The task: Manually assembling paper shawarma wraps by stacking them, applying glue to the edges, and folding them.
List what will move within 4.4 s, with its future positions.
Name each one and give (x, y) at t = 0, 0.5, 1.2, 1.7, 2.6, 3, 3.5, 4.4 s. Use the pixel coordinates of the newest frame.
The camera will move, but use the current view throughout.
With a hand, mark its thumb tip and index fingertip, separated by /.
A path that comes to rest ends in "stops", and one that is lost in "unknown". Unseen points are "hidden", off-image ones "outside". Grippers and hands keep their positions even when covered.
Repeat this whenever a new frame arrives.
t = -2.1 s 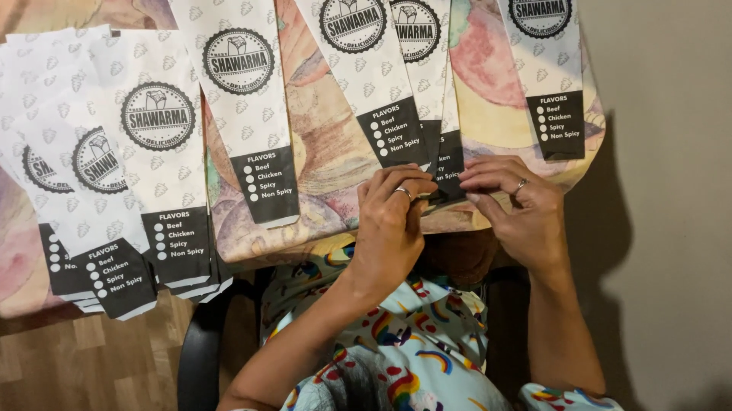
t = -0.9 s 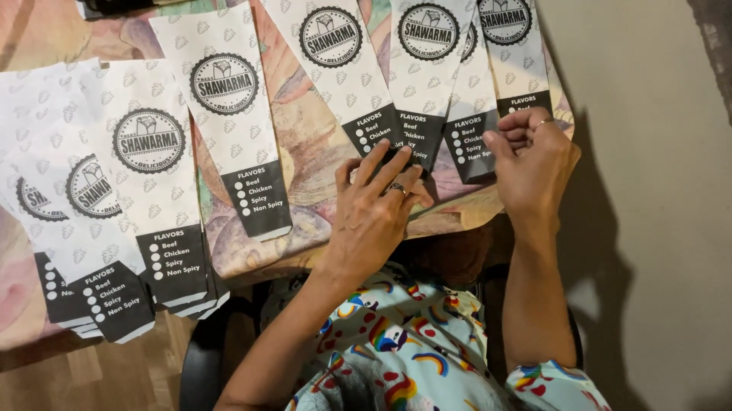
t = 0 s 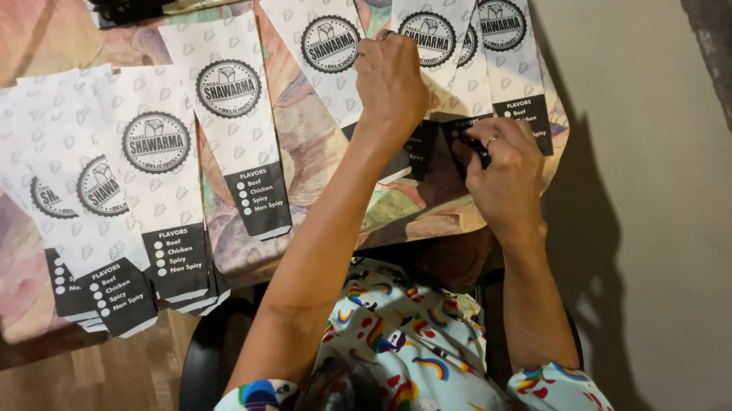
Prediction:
white and black shawarma wrapper: (432, 69) (432, 69) (419, 78) (411, 76) (410, 79) (425, 85) stops
white and black shawarma wrapper: (341, 78) (343, 79) (325, 80) stops
left hand: (414, 91)/(397, 67) (400, 97)/(411, 90) (369, 137)/(377, 113) (389, 140)/(379, 122) (423, 133)/(411, 119) (441, 169)/(434, 126) (446, 183)/(437, 176) (430, 183)/(424, 195)
right hand: (484, 150)/(470, 132) (476, 148)/(469, 130) (417, 143)/(439, 102) (417, 144)/(439, 88) (470, 177)/(476, 168) (480, 167)/(485, 161) (448, 184)/(450, 185) (451, 180)/(455, 179)

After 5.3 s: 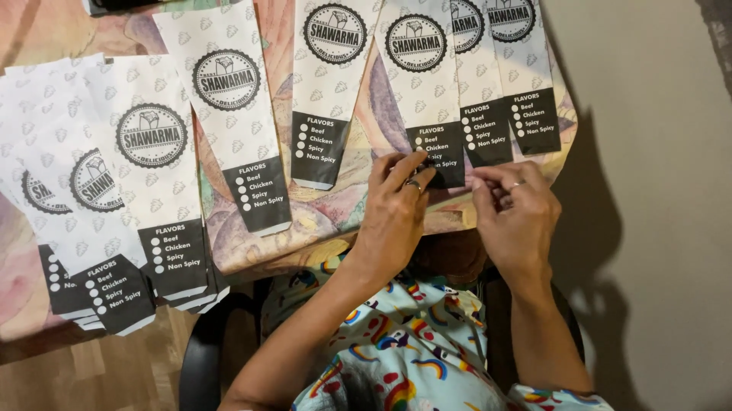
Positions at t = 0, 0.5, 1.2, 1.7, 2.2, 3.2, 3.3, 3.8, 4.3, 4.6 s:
white and black shawarma wrapper: (328, 75) (328, 75) (328, 75) (332, 78) (359, 84) (354, 86) (355, 86) (357, 85) (364, 85) (373, 88)
left hand: (423, 190)/(433, 178) (446, 183)/(443, 184) (451, 180)/(445, 180) (312, 135)/(278, 109) (347, 147)/(333, 149) (369, 196)/(366, 193) (375, 196)/(371, 189) (359, 170)/(350, 132) (399, 187)/(379, 163) (386, 201)/(387, 195)
right hand: (480, 179)/(478, 169) (499, 162)/(498, 161) (489, 166)/(497, 161) (407, 182)/(415, 165) (380, 196)/(383, 174) (387, 191)/(385, 186) (388, 191)/(385, 188) (405, 165)/(411, 116) (394, 143)/(401, 110) (396, 147)/(408, 143)

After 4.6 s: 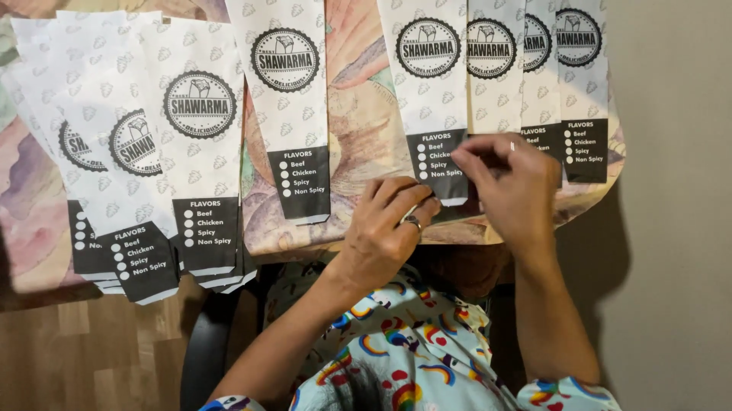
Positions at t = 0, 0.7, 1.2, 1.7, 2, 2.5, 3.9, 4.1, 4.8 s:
left hand: (435, 209)/(437, 203) (444, 208)/(433, 209) (427, 208)/(429, 207) (444, 215)/(451, 210) (455, 199)/(449, 200) (461, 206)/(449, 204) (487, 204)/(479, 177) (498, 198)/(485, 189) (318, 167)/(261, 144)
right hand: (449, 155)/(461, 152) (458, 206)/(460, 206) (460, 200)/(463, 196) (503, 191)/(507, 187) (497, 191)/(502, 189) (494, 193)/(499, 196) (548, 182)/(548, 176) (511, 194)/(519, 188) (470, 188)/(470, 178)

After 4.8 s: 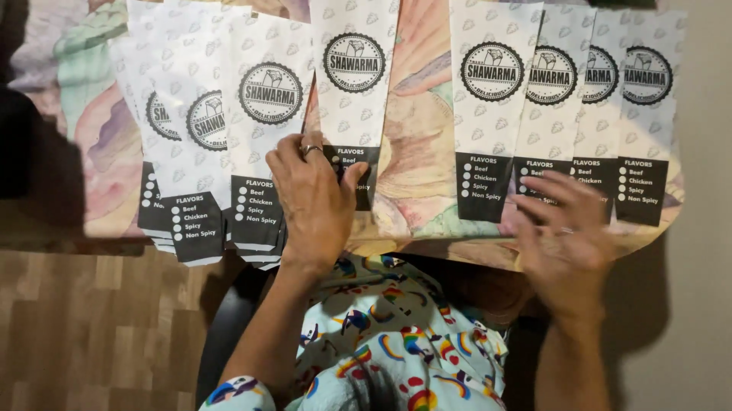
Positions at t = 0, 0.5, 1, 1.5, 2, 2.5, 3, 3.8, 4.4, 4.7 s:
white and black shawarma wrapper: (352, 103) (363, 103) (437, 110) stops
white and black shawarma wrapper: (264, 132) (264, 132) (264, 132) (264, 132) (264, 132) (264, 132) (265, 132) (259, 132) (390, 99) (385, 103)
left hand: (366, 166)/(317, 138) (361, 157)/(327, 106) (440, 180)/(438, 149) (435, 224)/(432, 216) (429, 207)/(419, 212) (412, 206)/(415, 212) (297, 163)/(233, 145) (247, 162)/(227, 154) (392, 153)/(377, 115) (395, 157)/(375, 129)
right hand: (513, 209)/(516, 198) (472, 220)/(476, 215) (454, 215)/(457, 201) (440, 217)/(438, 218) (443, 207)/(448, 210) (441, 204)/(436, 196) (447, 211)/(433, 203) (448, 210)/(430, 205) (450, 213)/(431, 204) (433, 212)/(419, 207)

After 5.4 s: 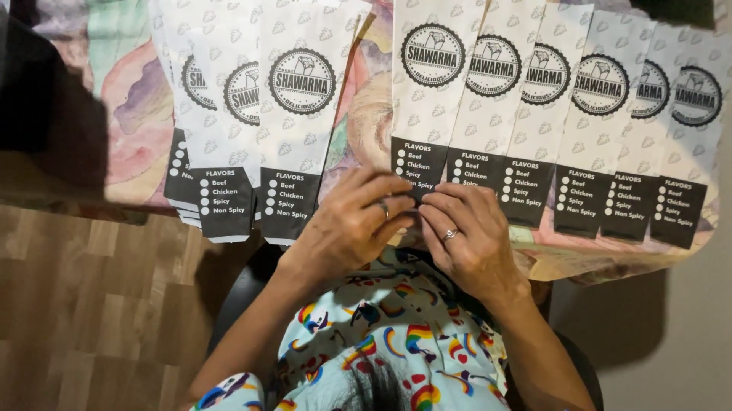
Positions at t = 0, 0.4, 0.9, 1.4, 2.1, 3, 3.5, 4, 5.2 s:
white and black shawarma wrapper: (295, 126) (295, 126) (295, 126) (295, 126) (298, 125) (366, 93) (362, 92) (367, 92) (368, 92)
white and black shawarma wrapper: (242, 128) (242, 128) (242, 128) (242, 128) (242, 128) (242, 128) (242, 128) (242, 128) (261, 138)
left hand: (418, 216)/(413, 207) (409, 207)/(407, 207) (413, 201)/(403, 206) (404, 206)/(400, 200) (309, 159)/(248, 131) (365, 114)/(357, 107) (341, 200)/(346, 204) (354, 197)/(351, 198) (291, 161)/(213, 127)
right hand: (420, 211)/(421, 211) (423, 207)/(427, 208) (421, 203)/(429, 208) (421, 201)/(426, 201) (433, 204)/(426, 203) (374, 206)/(369, 201) (368, 204)/(368, 204) (369, 196)/(373, 202) (379, 200)/(373, 198)

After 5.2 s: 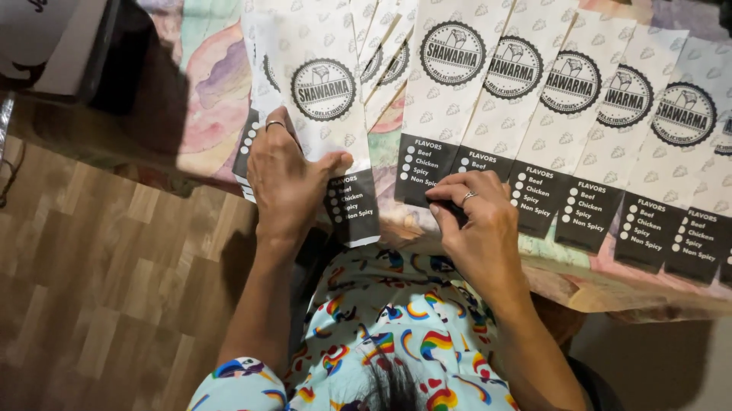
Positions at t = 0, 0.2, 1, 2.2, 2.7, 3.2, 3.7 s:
white and black shawarma wrapper: (333, 128) (333, 102) (384, 88) (361, 76) (367, 78) (371, 78) (391, 74)
left hand: (351, 155)/(284, 112) (326, 121)/(300, 90) (381, 106)/(358, 52) (347, 181)/(354, 186) (347, 182)/(351, 188) (359, 177)/(352, 183) (347, 178)/(355, 174)
right hand: (434, 203)/(430, 200) (434, 202)/(429, 199) (374, 205)/(379, 192) (370, 189)/(375, 193) (371, 185)/(379, 194) (375, 182)/(383, 186) (382, 191)/(381, 185)

